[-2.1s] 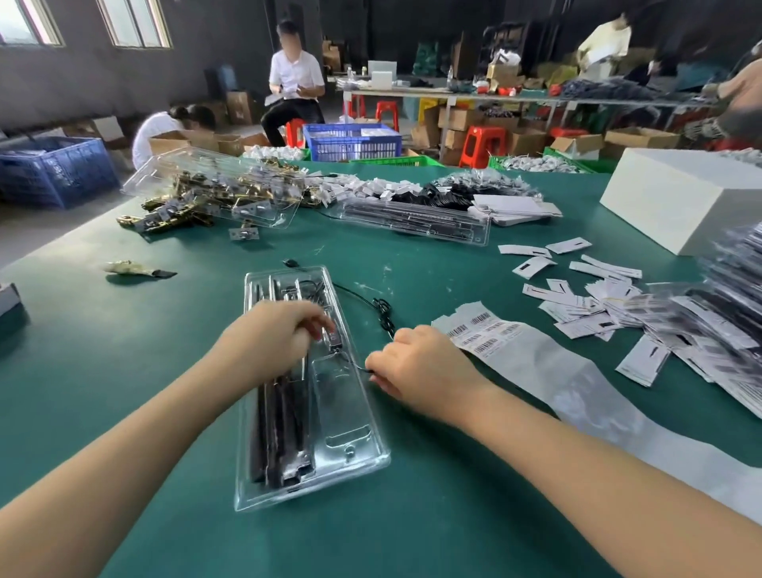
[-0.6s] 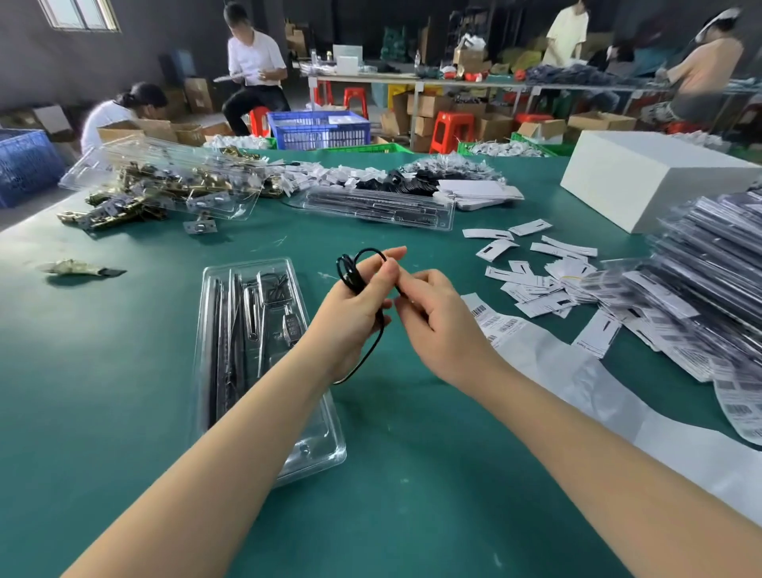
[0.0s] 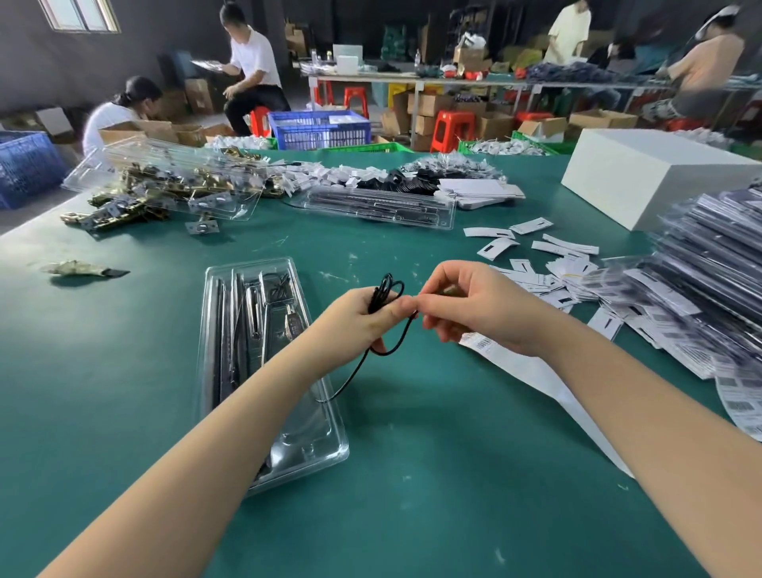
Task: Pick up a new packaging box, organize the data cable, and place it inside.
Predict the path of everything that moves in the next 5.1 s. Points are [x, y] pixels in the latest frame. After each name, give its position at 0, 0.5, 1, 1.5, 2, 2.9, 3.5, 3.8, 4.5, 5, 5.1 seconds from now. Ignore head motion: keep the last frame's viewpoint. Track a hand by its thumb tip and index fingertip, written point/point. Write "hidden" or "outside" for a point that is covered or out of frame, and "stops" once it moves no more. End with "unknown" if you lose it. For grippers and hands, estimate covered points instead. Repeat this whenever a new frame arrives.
clear plastic blister package: [264, 358] [264, 358] [264, 358] [264, 358] [264, 358] [264, 358] [282, 362] [341, 355] [334, 350] stops
black data cable: [383, 300] [384, 299] [402, 291] [411, 300] [421, 322] [347, 339] [369, 341] [417, 335] [427, 356] [406, 371] [403, 377]
left hand: [413, 301]/[406, 322] [397, 259]/[413, 294] [408, 286]/[393, 272] [419, 329]/[401, 267] [357, 370]/[360, 362] [334, 349]/[360, 327] [350, 340]/[378, 318] [400, 354]/[399, 294] [394, 432]/[368, 447] [376, 412]/[366, 407] [375, 410]/[366, 407]
right hand: [411, 300]/[424, 303] [406, 298]/[401, 278] [399, 285]/[378, 318] [405, 282]/[389, 302] [418, 291]/[410, 312] [353, 320]/[352, 343] [359, 318]/[367, 350] [413, 313]/[430, 349] [424, 328]/[417, 347] [391, 352]/[387, 376] [389, 361]/[389, 381]

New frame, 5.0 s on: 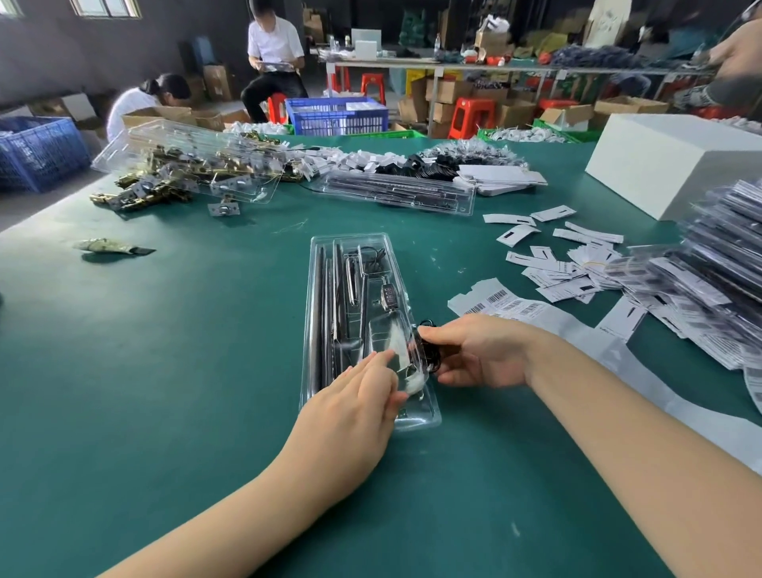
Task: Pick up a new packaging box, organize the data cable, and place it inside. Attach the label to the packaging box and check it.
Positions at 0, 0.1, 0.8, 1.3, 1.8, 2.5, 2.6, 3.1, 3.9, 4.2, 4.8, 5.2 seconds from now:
clear plastic blister package: [361, 324] [362, 325] [363, 323] [365, 324] [369, 322] [366, 307] stops
black data cable: [429, 348] [426, 353] [415, 382] [394, 355] stops
white product card: hidden hidden hidden hidden [566, 277] [546, 260] [533, 299] [515, 271] [462, 382] [454, 390] [442, 339] [426, 326]
left hand: [397, 388]/[386, 384] [397, 386]/[386, 383] [421, 420]/[397, 368] [407, 428]/[394, 383] [409, 418]/[399, 382] [399, 398]/[392, 367] [399, 399]/[391, 369] [395, 393]/[387, 362] [395, 380]/[395, 341] [389, 385]/[387, 352] stops
right hand: [412, 333]/[407, 356] [409, 341]/[409, 361] [409, 375]/[400, 356] [424, 370]/[409, 357] [566, 268]/[570, 249] [550, 266]/[552, 265] [542, 311]/[549, 319] [524, 286]/[519, 299] [466, 397]/[448, 382] [462, 403]/[435, 390] [447, 351]/[434, 335] [428, 336]/[414, 325]

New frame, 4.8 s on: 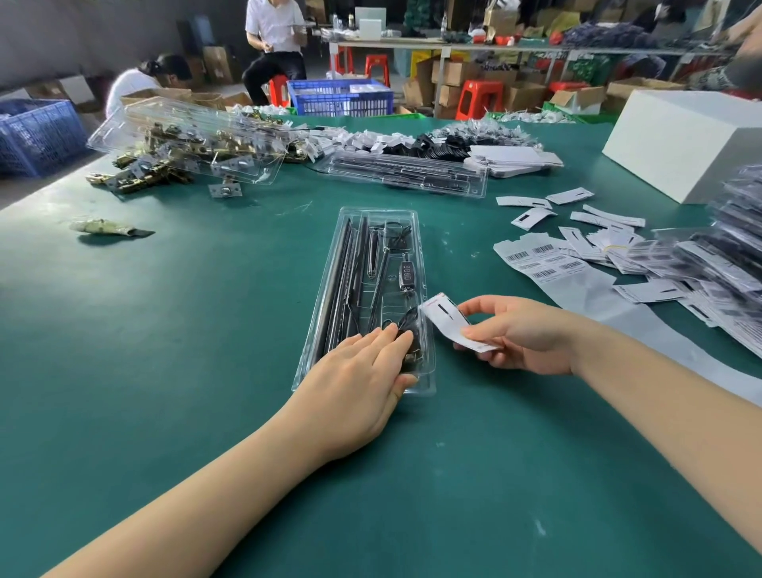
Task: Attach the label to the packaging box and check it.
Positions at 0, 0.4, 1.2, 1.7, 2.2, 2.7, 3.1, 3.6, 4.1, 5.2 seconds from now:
clear plastic blister package: [371, 292] [371, 292] [371, 292] [370, 292] [371, 291] [371, 293] [372, 293] [371, 294] [371, 294] [383, 234]
black data cable: [408, 333] [408, 333] [408, 333] [408, 333] [408, 333] [408, 333] [408, 333] hidden hidden [452, 305]
white product card: [455, 324] [437, 310] [454, 297] [467, 352] [447, 332] [422, 320] [405, 319] [402, 320] [403, 325] [454, 281]
left hand: [398, 374]/[394, 339] [398, 373]/[395, 336] [395, 363]/[393, 330] [396, 358]/[392, 330] [398, 359]/[396, 334] [396, 370]/[391, 333] [395, 372]/[390, 334] [409, 375]/[397, 340] [407, 389]/[391, 358] [425, 311]/[409, 296]
right hand: [460, 337]/[446, 320] [440, 321]/[425, 310] [464, 313]/[443, 299] [473, 356]/[447, 355] [452, 336]/[428, 328] [423, 319]/[412, 313] [416, 321]/[412, 317] [415, 335]/[410, 319] [412, 338]/[429, 336] [480, 311]/[470, 324]

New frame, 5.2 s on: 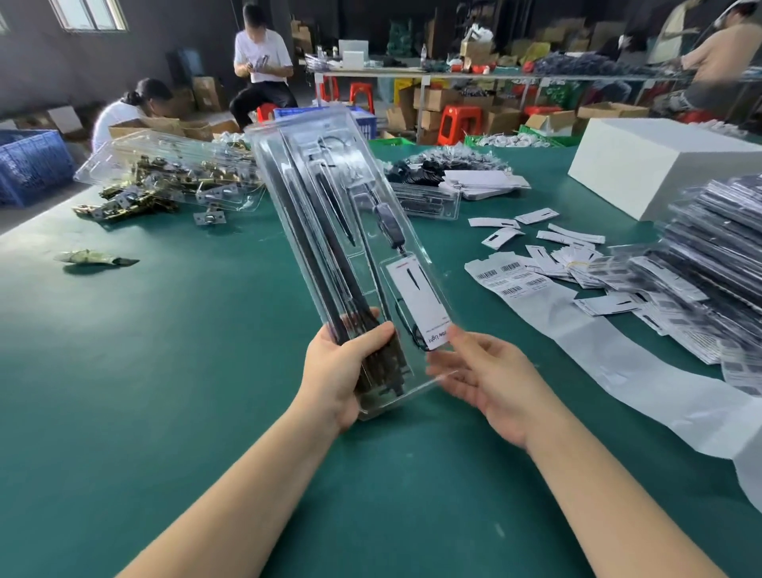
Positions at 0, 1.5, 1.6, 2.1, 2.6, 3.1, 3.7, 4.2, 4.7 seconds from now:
clear plastic blister package: [354, 260] [372, 286] [372, 284] [372, 276] [359, 330] [366, 358] [378, 354] [399, 335] [388, 335]
black data cable: [412, 324] [414, 344] [414, 344] [431, 348] [448, 351] [463, 355] [481, 331] stops
white product card: [420, 300] [420, 321] [418, 321] [418, 279] [432, 321] [445, 363] [468, 338] stops
long barcode label backing sheet: [601, 354] [601, 354] [601, 354] [601, 354] [601, 354] [601, 354] [593, 354] [643, 389] [517, 403]
left hand: [395, 330]/[380, 316] [400, 342]/[388, 329] [401, 345]/[389, 332] [383, 309]/[400, 319] [415, 364]/[417, 332] [436, 372]/[428, 377] [410, 391]/[454, 370] [453, 352]/[479, 340] [389, 305]/[408, 301]
right hand: [444, 328]/[438, 340] [456, 318]/[444, 319] [456, 320]/[443, 323] [434, 256]/[426, 249] [470, 333]/[430, 330] [487, 382]/[452, 392] [523, 313]/[552, 297] [561, 288]/[564, 280] [493, 312]/[495, 299]

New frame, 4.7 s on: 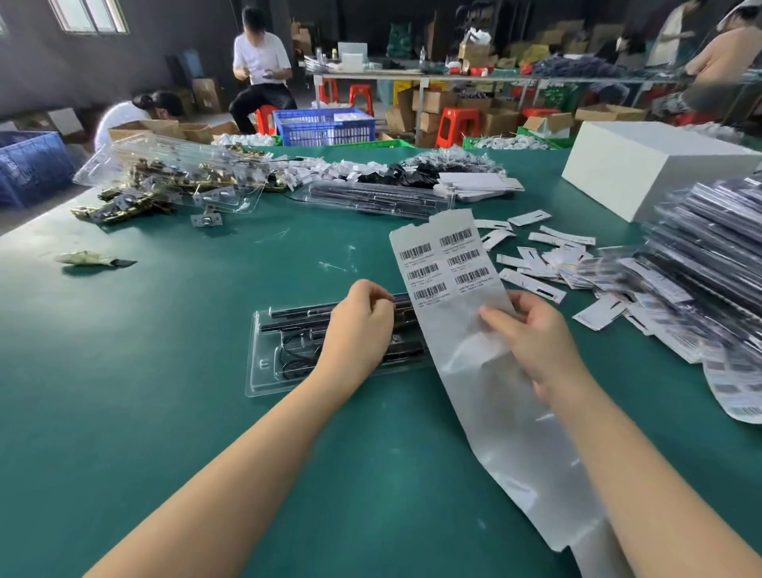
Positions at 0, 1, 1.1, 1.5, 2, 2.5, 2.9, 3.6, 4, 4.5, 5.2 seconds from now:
long barcode label backing sheet: [500, 399] [498, 419] [492, 418] [466, 417] [451, 415] [459, 427] [455, 433] [616, 349] [571, 359] stops
small barcode sticker: [473, 279] [475, 299] [460, 295] [439, 285] [437, 294] [438, 304] [439, 312] [274, 311] [305, 299] [340, 302] [329, 319]
left hand: [379, 305]/[397, 301] [476, 300]/[490, 297] [464, 298]/[471, 287] [429, 310]/[437, 279] [431, 303]/[437, 296] [446, 314]/[456, 309] [437, 316]/[446, 315] [261, 305]/[271, 311] [298, 300]/[296, 302] [339, 313]/[335, 312] [310, 315]/[309, 321]
right hand: [481, 312]/[482, 299] [464, 304]/[457, 316] [461, 299]/[451, 310] [445, 308]/[429, 304] [437, 306]/[430, 318] [435, 334]/[435, 331] [438, 344]/[435, 337] [554, 259]/[576, 249] [470, 268]/[469, 271] [351, 300]/[351, 311] [340, 316]/[340, 326]

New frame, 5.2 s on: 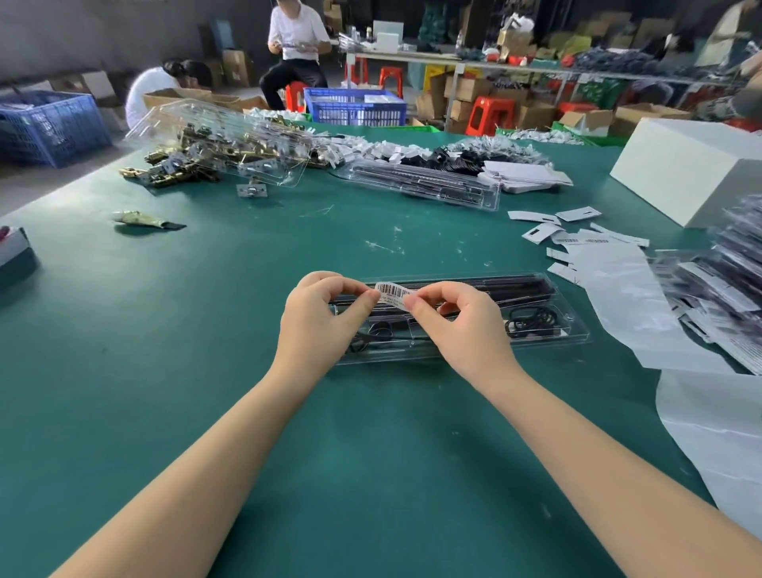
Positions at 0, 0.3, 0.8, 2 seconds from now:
white product card: [512, 329] [512, 329] [512, 329] [497, 335]
small barcode sticker: [394, 296] [387, 293] [378, 297] [369, 322]
left hand: [374, 290]/[373, 296] [364, 287]/[365, 296] [358, 295]/[357, 311] [379, 341]/[358, 301]
right hand: [406, 294]/[406, 303] [407, 289]/[409, 294] [395, 288]/[396, 307] [513, 321]/[545, 313]

